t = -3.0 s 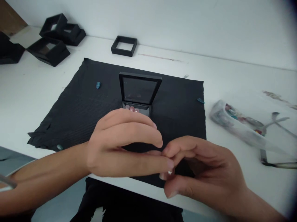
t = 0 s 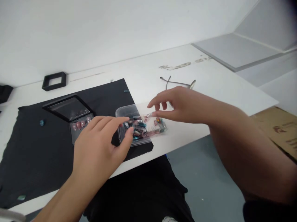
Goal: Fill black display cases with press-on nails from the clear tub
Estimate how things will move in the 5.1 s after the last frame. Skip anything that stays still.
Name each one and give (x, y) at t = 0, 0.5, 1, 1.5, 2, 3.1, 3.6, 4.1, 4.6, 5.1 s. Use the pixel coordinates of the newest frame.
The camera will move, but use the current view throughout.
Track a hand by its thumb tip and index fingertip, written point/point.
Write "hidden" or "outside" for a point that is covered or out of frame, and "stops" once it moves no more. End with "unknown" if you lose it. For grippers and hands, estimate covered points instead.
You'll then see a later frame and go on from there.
clear plastic tub of nails: (142, 125) (142, 123) (139, 124) (140, 121) (140, 121) (140, 121) (137, 111) (136, 109) (134, 107) (134, 107)
small pink press-on nail: hidden hidden hidden hidden (159, 104) (133, 127) (7, 171) (68, 145) (84, 149) (93, 149)
left hand: (129, 128)/(127, 121) (140, 117)/(144, 115) (129, 109)/(133, 108) (131, 110)/(133, 109) (143, 128)/(148, 112) (128, 140)/(131, 129) unknown
right hand: (153, 113)/(149, 108) (156, 115)/(156, 122) (145, 119)/(147, 121) (152, 114)/(152, 118) (157, 110)/(159, 110) (141, 128)/(144, 129) (131, 121)/(132, 123) (66, 141)/(66, 142) (80, 165)/(82, 151) (91, 165)/(94, 144)

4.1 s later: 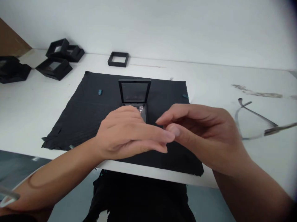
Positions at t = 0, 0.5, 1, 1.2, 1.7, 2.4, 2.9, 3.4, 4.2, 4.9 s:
small pink press-on nail: (167, 134) (165, 142) (166, 145) (165, 146) (161, 139) (161, 145) (162, 138) (151, 111) (143, 110) (144, 109)
left hand: (171, 148)/(167, 139) (157, 139)/(164, 137) (160, 150)/(162, 140) (156, 145)/(164, 140) (162, 142)/(160, 134) (166, 155)/(163, 138) (164, 149)/(163, 133) (109, 96)/(135, 84) (119, 96)/(122, 81) (119, 94)/(126, 97)
right hand: (162, 128)/(163, 129) (156, 157)/(164, 144) (166, 164)/(176, 143) (160, 161)/(168, 144) (157, 151)/(163, 142) (156, 162)/(164, 148) (162, 145)/(161, 142) (149, 110)/(153, 116) (143, 112)/(147, 111) (147, 110)/(146, 109)

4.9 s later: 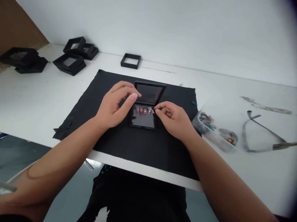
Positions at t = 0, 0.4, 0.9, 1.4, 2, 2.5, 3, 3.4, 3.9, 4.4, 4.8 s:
left hand: (135, 94)/(140, 97) (135, 95)/(142, 88) (140, 101)/(145, 102) (144, 107)/(145, 110) (144, 107)/(145, 109) (141, 103)/(141, 101) (142, 106)/(143, 106) (141, 106)/(142, 103) (140, 109)/(143, 104) (136, 109)/(143, 106) (133, 106)/(143, 106)
right hand: (157, 112)/(155, 110) (162, 118)/(159, 108) (153, 114)/(152, 112) (154, 115)/(151, 113) (157, 116)/(151, 114) (154, 116)/(153, 114) (152, 115)/(154, 113) (157, 111)/(158, 109) (155, 113)/(162, 115) (152, 114)/(155, 111) (153, 113)/(154, 111)

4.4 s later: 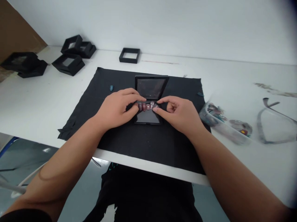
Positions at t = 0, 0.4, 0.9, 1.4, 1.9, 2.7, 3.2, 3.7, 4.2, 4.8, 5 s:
small pink press-on nail: (155, 106) (155, 106) (157, 106) (157, 105) (248, 110) (223, 120) (170, 102) (157, 105) stops
left hand: (137, 105)/(145, 101) (134, 101)/(144, 101) (133, 100)/(145, 102) (133, 100)/(145, 102) (131, 102)/(137, 110) (134, 103)/(146, 108) (134, 103)/(146, 108) (133, 102)/(144, 106) (134, 95)/(142, 93) (137, 97)/(144, 96) (136, 99)/(142, 97)
right hand: (155, 108)/(158, 106) (156, 108)/(156, 106) (158, 108)/(156, 107) (160, 107)/(156, 105) (240, 107)/(235, 108) (223, 124)/(212, 114) (173, 105)/(168, 99) (160, 107)/(157, 104) (186, 123)/(182, 112) (240, 123)/(231, 121) (222, 121)/(212, 119)

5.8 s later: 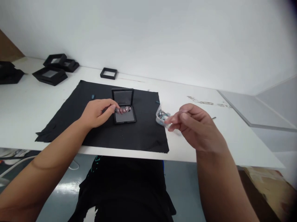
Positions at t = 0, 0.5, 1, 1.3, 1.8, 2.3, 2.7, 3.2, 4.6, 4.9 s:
glossy pink press-on nail: (180, 113) (185, 131) (166, 132) (154, 131) (123, 119) (122, 118) (125, 116) (126, 116) (121, 116) (121, 116)
left hand: (115, 107)/(118, 108) (115, 108)/(120, 110) (115, 108)/(120, 111) (115, 107)/(119, 110) (114, 107)/(119, 111) (112, 105)/(117, 108) (112, 106)/(117, 108) (113, 107)/(118, 109) (121, 109)/(126, 113) (170, 129)/(174, 119)
right hand: (179, 113)/(179, 114) (189, 127)/(187, 140) (175, 126)/(168, 143) (160, 124)/(151, 143) (123, 117)/(123, 121) (123, 116)/(126, 121) (126, 116)/(129, 116) (127, 118)/(127, 117) (177, 119)/(176, 109) (190, 117)/(186, 112)

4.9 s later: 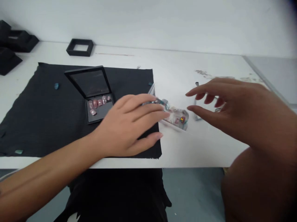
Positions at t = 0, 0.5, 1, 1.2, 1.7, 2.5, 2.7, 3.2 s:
clear plastic tub of nails: (169, 112) (162, 119) (161, 118) (161, 118) (160, 117) (155, 113) stops
pink press-on nail: hidden hidden hidden hidden (159, 128) (160, 121) (155, 120) (162, 111)
left hand: (157, 132)/(165, 114) (157, 134)/(150, 125) (160, 132)/(151, 126) (158, 132)/(153, 124) (160, 132)/(153, 125) (165, 121)/(157, 121) (149, 115)/(152, 120) (73, 114)/(78, 117)
right hand: (194, 105)/(187, 97) (176, 117)/(174, 124) (172, 122)/(171, 127) (174, 122)/(173, 127) (163, 123)/(164, 129) (167, 115)/(162, 120) (159, 121)/(156, 123) (170, 113)/(165, 115)

